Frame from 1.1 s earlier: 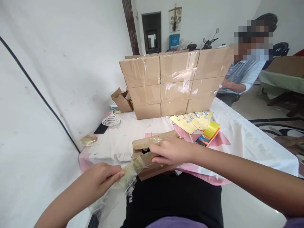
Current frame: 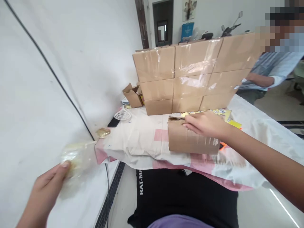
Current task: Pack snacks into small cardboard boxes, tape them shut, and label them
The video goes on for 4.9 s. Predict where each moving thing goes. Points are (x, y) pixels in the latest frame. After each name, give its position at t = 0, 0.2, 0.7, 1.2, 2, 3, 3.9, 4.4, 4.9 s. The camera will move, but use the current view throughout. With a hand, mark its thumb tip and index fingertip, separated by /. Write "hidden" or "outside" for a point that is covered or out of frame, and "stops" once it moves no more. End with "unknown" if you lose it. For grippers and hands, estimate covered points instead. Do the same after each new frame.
small cardboard box with tape on its flaps: (192, 136) (186, 132) (182, 130) (183, 130) (163, 132) (162, 128) (172, 128) (172, 130) (176, 128)
crumpled strip of yellowish clear tape: (76, 166) (89, 161) (105, 166) (110, 171) (118, 179) (132, 171) (137, 163) (144, 164) (143, 164)
left hand: (71, 163)/(68, 170) (86, 156)/(88, 160) (103, 160)/(103, 161) unknown
right hand: (186, 125)/(191, 124) (181, 114)/(186, 113) (188, 116)/(190, 120) (203, 122)/(201, 114) (170, 140)/(175, 130) (179, 133)/(180, 121) (190, 114)/(194, 122) (191, 111)/(189, 112) (206, 119)/(201, 120)

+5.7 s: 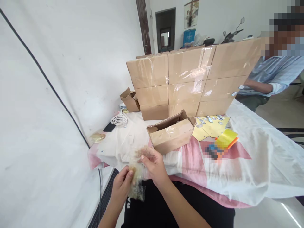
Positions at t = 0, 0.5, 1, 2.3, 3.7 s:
crumpled strip of yellowish clear tape: (136, 174) (140, 172) (141, 176) (138, 180) (126, 169)
left hand: (133, 169)/(135, 176) (126, 164)/(131, 157) (128, 169)/(136, 162) (132, 172)/(135, 171) (133, 171)/(127, 175)
right hand: (140, 155)/(138, 152) (138, 163)/(140, 161) (139, 167)/(138, 169) (136, 165)/(133, 173) (135, 175)/(133, 169)

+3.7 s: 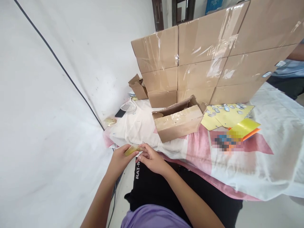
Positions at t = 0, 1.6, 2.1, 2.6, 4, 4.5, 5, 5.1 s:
small cardboard box with tape on its flaps: (178, 120) (178, 120) (178, 120) (178, 120) (174, 129) (175, 124) (172, 122) (172, 123)
crumpled strip of yellowish clear tape: (133, 150) (132, 98) stops
left hand: (138, 152)/(133, 154) (129, 93)/(129, 94) (139, 125)/(143, 124) (146, 156)/(150, 155) (155, 143)/(161, 141) (163, 139)/(168, 125) (163, 123)/(163, 125) (164, 122)/(163, 125)

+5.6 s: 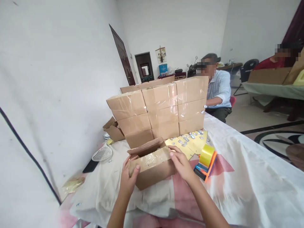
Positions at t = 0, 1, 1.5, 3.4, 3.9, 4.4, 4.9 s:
orange and blue tape dispenser with yellow roll: (206, 162) (206, 162) hidden (219, 174) (198, 164) (201, 165) (201, 165)
short piece of clear tape: hidden hidden hidden hidden (134, 170) (156, 199) (135, 208)
left hand: (136, 164)/(135, 155) (159, 172)/(163, 164) (161, 166)/(157, 156) (124, 194)/(121, 192) (132, 174)/(126, 163) (147, 210)/(144, 194) (136, 222)/(131, 213)
right hand: (170, 153)/(166, 159) (200, 154)/(198, 158) unknown

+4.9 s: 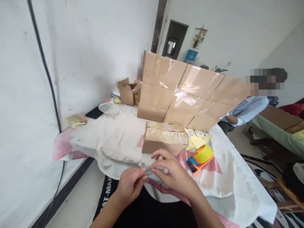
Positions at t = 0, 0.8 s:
short piece of clear tape: (148, 167) (156, 128)
left hand: (144, 177)/(146, 169) (136, 167)/(138, 160)
right hand: (151, 171)/(148, 174) (160, 126)/(161, 130)

